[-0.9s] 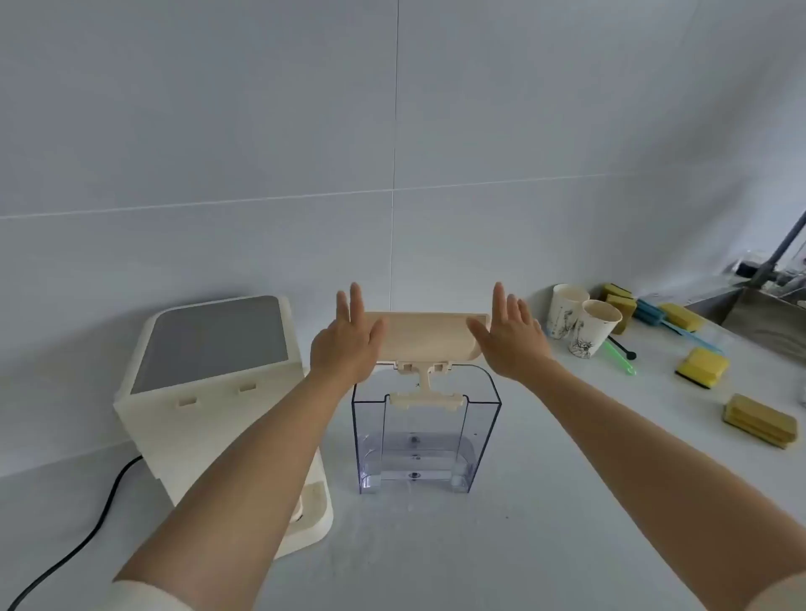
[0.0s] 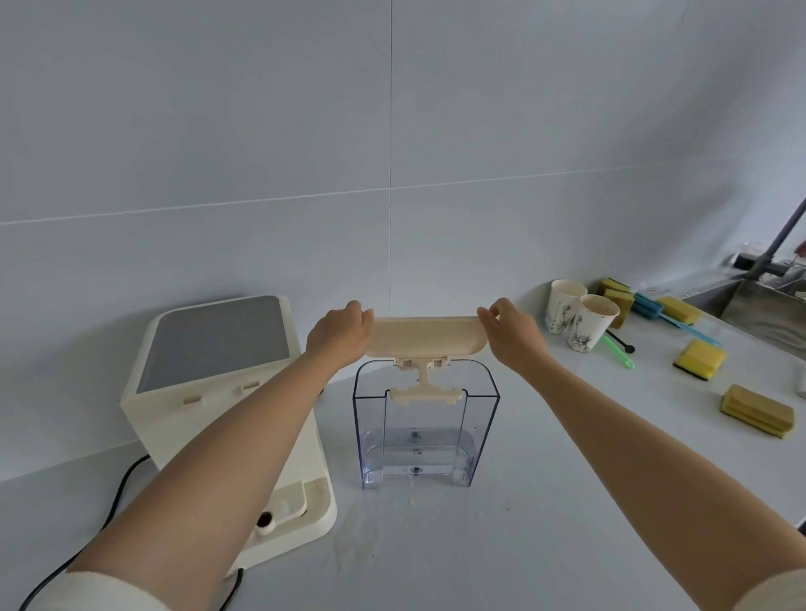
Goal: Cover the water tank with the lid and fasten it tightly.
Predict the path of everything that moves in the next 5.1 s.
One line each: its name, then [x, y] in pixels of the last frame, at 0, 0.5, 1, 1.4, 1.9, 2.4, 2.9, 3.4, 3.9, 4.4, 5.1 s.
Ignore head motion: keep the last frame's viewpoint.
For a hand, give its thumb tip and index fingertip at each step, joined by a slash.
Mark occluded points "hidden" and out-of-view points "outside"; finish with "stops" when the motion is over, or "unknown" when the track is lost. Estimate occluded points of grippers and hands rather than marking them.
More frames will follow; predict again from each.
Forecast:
beige water tank lid: [426, 336] [425, 361] [426, 377] [424, 375] [418, 376] [430, 382] [426, 406] [421, 409] [423, 407] [428, 401] [439, 389]
clear plastic water tank: [422, 431] [422, 431] [422, 431] [422, 431] [420, 436] [427, 444] [422, 473] [423, 482] [429, 487] [430, 480] [430, 455]
left hand: [364, 306]/[354, 332] [354, 345]/[351, 359] [347, 380]/[352, 376] [379, 372]/[352, 371] [383, 378]/[364, 383] [385, 375]/[370, 358] [392, 360]/[382, 341] [407, 372]/[364, 363] [468, 409]/[394, 396] [467, 428]/[402, 390] [433, 431]/[411, 389]
right hand: [483, 308]/[488, 324] [489, 351]/[494, 363] [493, 374]/[497, 373] [467, 350]/[483, 332] [443, 363]/[454, 366] [449, 379]/[472, 383] [424, 414]/[455, 410] [410, 377]/[416, 345] [367, 374]/[359, 371] [384, 359]/[383, 359] [457, 349]/[458, 350]

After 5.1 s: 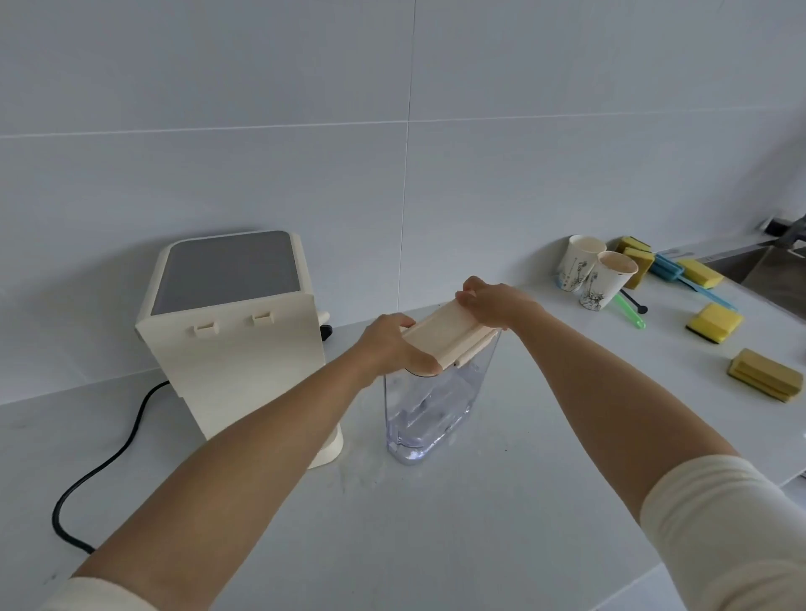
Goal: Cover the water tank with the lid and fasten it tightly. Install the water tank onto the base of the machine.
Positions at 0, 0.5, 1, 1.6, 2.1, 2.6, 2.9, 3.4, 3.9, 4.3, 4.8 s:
beige water tank lid: [447, 331] [441, 325] [436, 327] [442, 328] [443, 327] [429, 299] [379, 284] [236, 287] [211, 284] [226, 288] [235, 308]
clear plastic water tank: [435, 396] [434, 387] [431, 389] [432, 390] [432, 389] [418, 372] [380, 367] [254, 383] [228, 378] [238, 377] [243, 391]
left hand: [439, 369]/[420, 330] [401, 341]/[380, 307] [394, 339]/[377, 299] [416, 390]/[387, 331] [417, 385]/[388, 345] [401, 369]/[373, 333] [358, 369]/[322, 339] [221, 397]/[204, 356] [186, 391]/[166, 366] [203, 389]/[194, 349] [214, 400]/[195, 364]
right hand: [468, 293]/[469, 296] [484, 302]/[501, 316] [488, 319]/[490, 314] [459, 394]/[495, 335] [457, 393]/[492, 352] [445, 373]/[475, 321] [418, 368]/[430, 304] [295, 375]/[311, 305] [264, 373]/[287, 311] [271, 377]/[291, 316] [277, 388]/[290, 329]

